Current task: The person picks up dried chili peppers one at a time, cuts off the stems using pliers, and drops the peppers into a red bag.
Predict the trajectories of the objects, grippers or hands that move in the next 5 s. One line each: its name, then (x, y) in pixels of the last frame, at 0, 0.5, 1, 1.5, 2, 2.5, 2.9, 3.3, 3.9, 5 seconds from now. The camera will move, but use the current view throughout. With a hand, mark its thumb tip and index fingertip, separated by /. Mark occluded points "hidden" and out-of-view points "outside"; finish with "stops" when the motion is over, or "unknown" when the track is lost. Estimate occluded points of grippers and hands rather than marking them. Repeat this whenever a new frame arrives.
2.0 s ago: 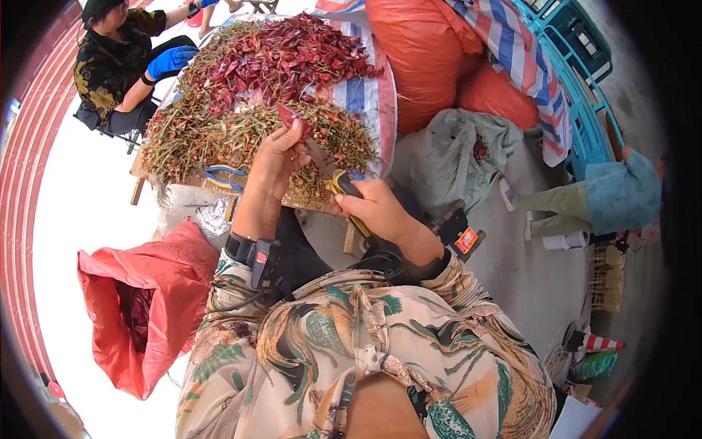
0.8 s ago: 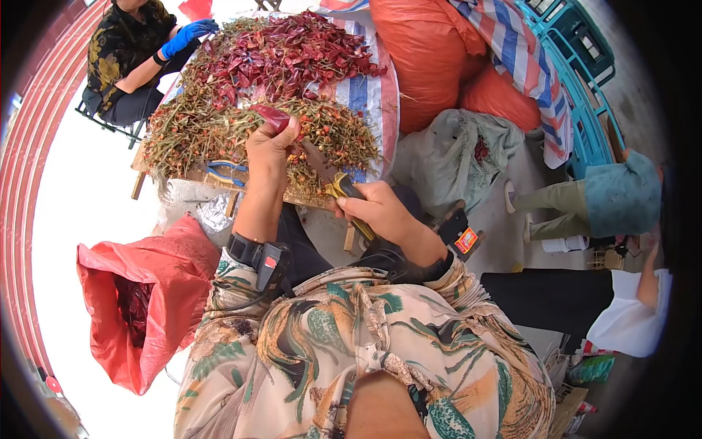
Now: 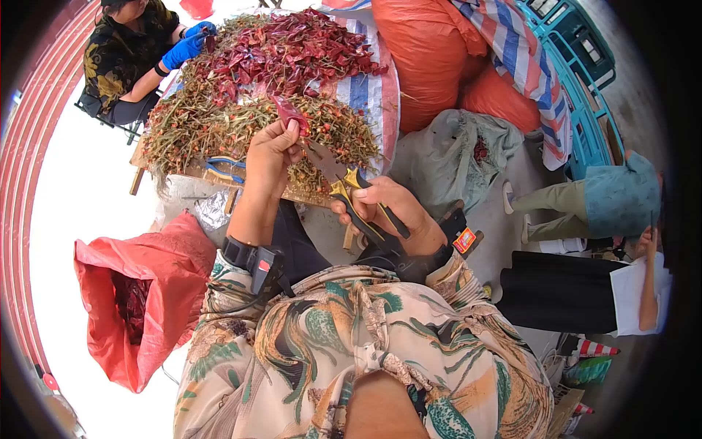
yellow and black pliers: (347, 183) (355, 177) (344, 163) (334, 156) (335, 156) (339, 156) (350, 149) (366, 144) (365, 131) (351, 166)
pointed dried red chili: (290, 114) (250, 105) (104, 247) hidden hidden hidden hidden hidden hidden hidden
short dried red chili: hidden hidden hidden hidden hidden (313, 90) (313, 90) (315, 86) (321, 82) (298, 137)
left hand: (294, 120)/(299, 124) (247, 106)/(253, 111) (98, 255)/(103, 242) (189, 192)/(191, 186) (316, 130)/(311, 128) (311, 122)/(310, 125) (307, 92)/(306, 91) (310, 91)/(320, 87) (322, 91)/(319, 77) (301, 148)/(296, 142)
right hand: (362, 193)/(338, 196) (364, 186)/(352, 196) (345, 165)/(345, 181) (339, 161)/(325, 173) (341, 169)/(329, 172) (341, 171)/(335, 174) (352, 163)/(345, 166) (367, 156)/(356, 158) (368, 145)/(357, 147) (361, 186)/(367, 173)

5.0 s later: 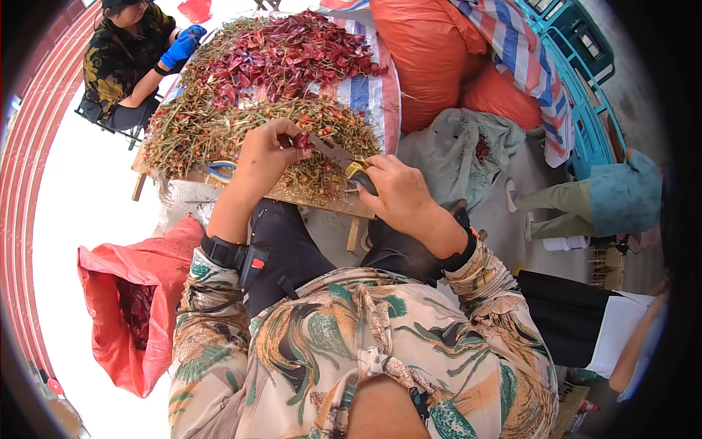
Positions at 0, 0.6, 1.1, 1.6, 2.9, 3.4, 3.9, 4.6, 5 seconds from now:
yellow and black pliers: (353, 169) (351, 184) (366, 167) (365, 170) (342, 143) (348, 158) (346, 163) (345, 175) (346, 182)
left hand: (302, 152)/(297, 145) (308, 154)/(304, 147) (301, 162)/(301, 155) (299, 160)/(300, 152) (299, 152)/(298, 143) (299, 140)/(298, 128) (305, 147)/(307, 138) (305, 147)/(301, 139) (301, 140)/(297, 132)
right hand: (364, 189)/(369, 176) (355, 201)/(349, 207) (383, 194)/(383, 179) (378, 199)/(385, 186) (350, 164)/(355, 164) (358, 176)/(364, 175) (350, 178)/(341, 180) (352, 189)/(343, 193) (353, 194)/(342, 198)

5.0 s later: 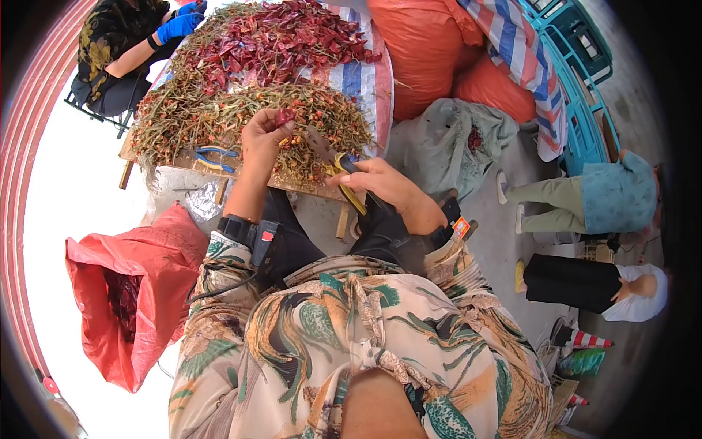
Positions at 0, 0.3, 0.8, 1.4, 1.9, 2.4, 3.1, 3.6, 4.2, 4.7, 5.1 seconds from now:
yellow and black pliers: (337, 166) (339, 163) (338, 127) (346, 129) (341, 132) (339, 136) (332, 139) (338, 135) (339, 137) (353, 135) (352, 153)
short dried red chili: (284, 117) (288, 120) (310, 144) (321, 145) (320, 155) (317, 159) (315, 166) (318, 164) (321, 165) (327, 169) (270, 141)
left hand: (291, 124)/(287, 115) (289, 128)/(289, 116) (308, 152)/(306, 137) (318, 163)/(312, 139) (324, 169)/(317, 155) (320, 173)/(319, 147) (305, 162)/(311, 161) (308, 160)/(313, 159) (313, 172)/(316, 156) (328, 171)/(328, 167) (269, 145)/(262, 141)
right hand: (345, 179)/(332, 183) (349, 175)/(337, 181) (330, 143)/(326, 146) (332, 146)/(331, 146) (331, 156)/(330, 152) (327, 163)/(327, 161) (324, 166)/(323, 163) (329, 161)/(327, 160) (330, 166)/(327, 161) (342, 165)/(344, 154) (359, 173)/(364, 156)

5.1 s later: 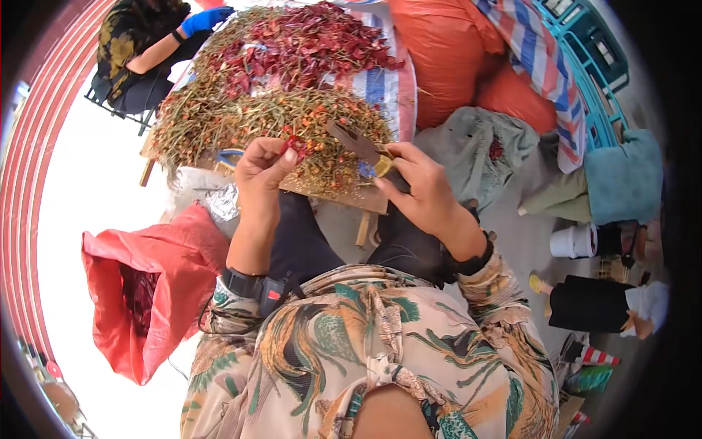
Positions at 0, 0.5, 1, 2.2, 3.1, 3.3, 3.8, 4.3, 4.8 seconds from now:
yellow and black pliers: (376, 162) (367, 158) (370, 166) (368, 152) (367, 147) (362, 157) (370, 140) (370, 132) (364, 131)
short dried red chili: (295, 148) (295, 156) (299, 168) (159, 211) hidden hidden hidden hidden hidden
broad dried red chili: hidden hidden hidden hidden hidden hidden hidden (310, 71) (315, 100)
left hand: (293, 152)/(286, 148) (298, 160)/(291, 156) (302, 169)/(299, 166) (159, 219)/(153, 213) (290, 160)/(286, 145) (333, 118)/(332, 110) (324, 74)/(314, 77) (306, 73)/(300, 67) (304, 95)/(302, 93)
right hand: (383, 183)/(388, 166) (394, 172)/(391, 163) (398, 177)/(397, 170) (360, 171)/(364, 175) (377, 161)/(359, 169) (371, 175)/(350, 176) (371, 157)/(358, 152) (372, 146)/(361, 145) (364, 146)/(354, 147)

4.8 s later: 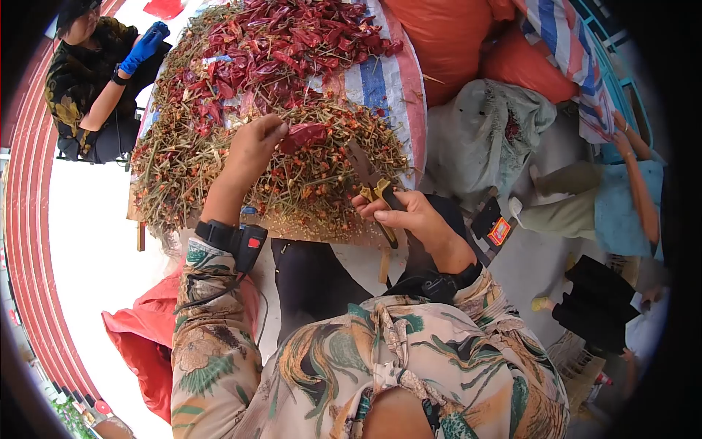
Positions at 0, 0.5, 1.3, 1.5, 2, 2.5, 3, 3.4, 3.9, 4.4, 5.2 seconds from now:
yellow and black pliers: (376, 190) (371, 239) (371, 278) (378, 281) (402, 277) (385, 284) (405, 290) (390, 218) (383, 183) (358, 192) (379, 204)
broad dried red chili: (303, 135) (305, 137) (275, 197) (298, 210) (338, 213) (295, 207) (211, 186) (241, 197) (179, 272) hidden hidden
left hand: (288, 133)/(285, 128) (294, 148)/(286, 135) (266, 186)/(265, 213) (289, 199)/(285, 228) (340, 220)/(360, 223) (313, 201)/(313, 210) (214, 175)/(223, 180) (236, 191)/(261, 193) (178, 270)/(190, 263) (149, 375)/(155, 362) (325, 173)/(315, 148)
right hand: (379, 216)/(365, 213) (376, 269)/(363, 260) (372, 309)/(359, 291) (380, 311)/(370, 296) (399, 304)/(401, 301) (382, 308)/(388, 309) (400, 312)/(404, 312) (388, 245)/(398, 245) (385, 206)/(396, 196) (354, 216)/(362, 211) (379, 229)/(381, 223)

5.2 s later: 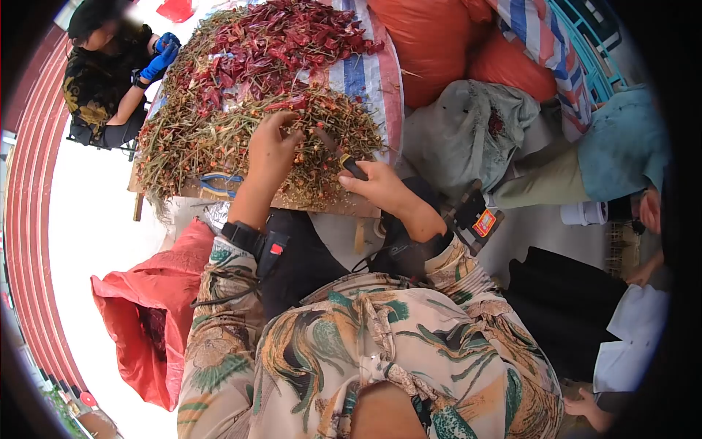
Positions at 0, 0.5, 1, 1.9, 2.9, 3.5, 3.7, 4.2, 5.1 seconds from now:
yellow and black pliers: (344, 160) (362, 152) (348, 153) (349, 183) (331, 146) (328, 149) (337, 156) (357, 148) (314, 164)
slender dried red chili: (283, 105) (294, 98) (285, 124) (283, 150) (216, 202) hidden hidden hidden hidden
small dried red chili: hidden hidden hidden hidden hidden hidden hidden (255, 81) (279, 122)
left hand: (299, 134)/(291, 115) (300, 102)/(298, 92) (284, 132)/(287, 120) (297, 154)/(286, 149) (213, 199)/(210, 184) (131, 312)/(113, 308) (166, 244)/(152, 229) (261, 94)/(264, 88) (273, 137)/(274, 126)
right hand: (343, 180)/(347, 180) (360, 171)/(361, 170) (353, 178)/(359, 156) (342, 209)/(358, 208) (328, 168)/(346, 176) (321, 168)/(340, 176) (328, 165)/(335, 173) (353, 162)/(352, 167) (319, 175)/(310, 184)

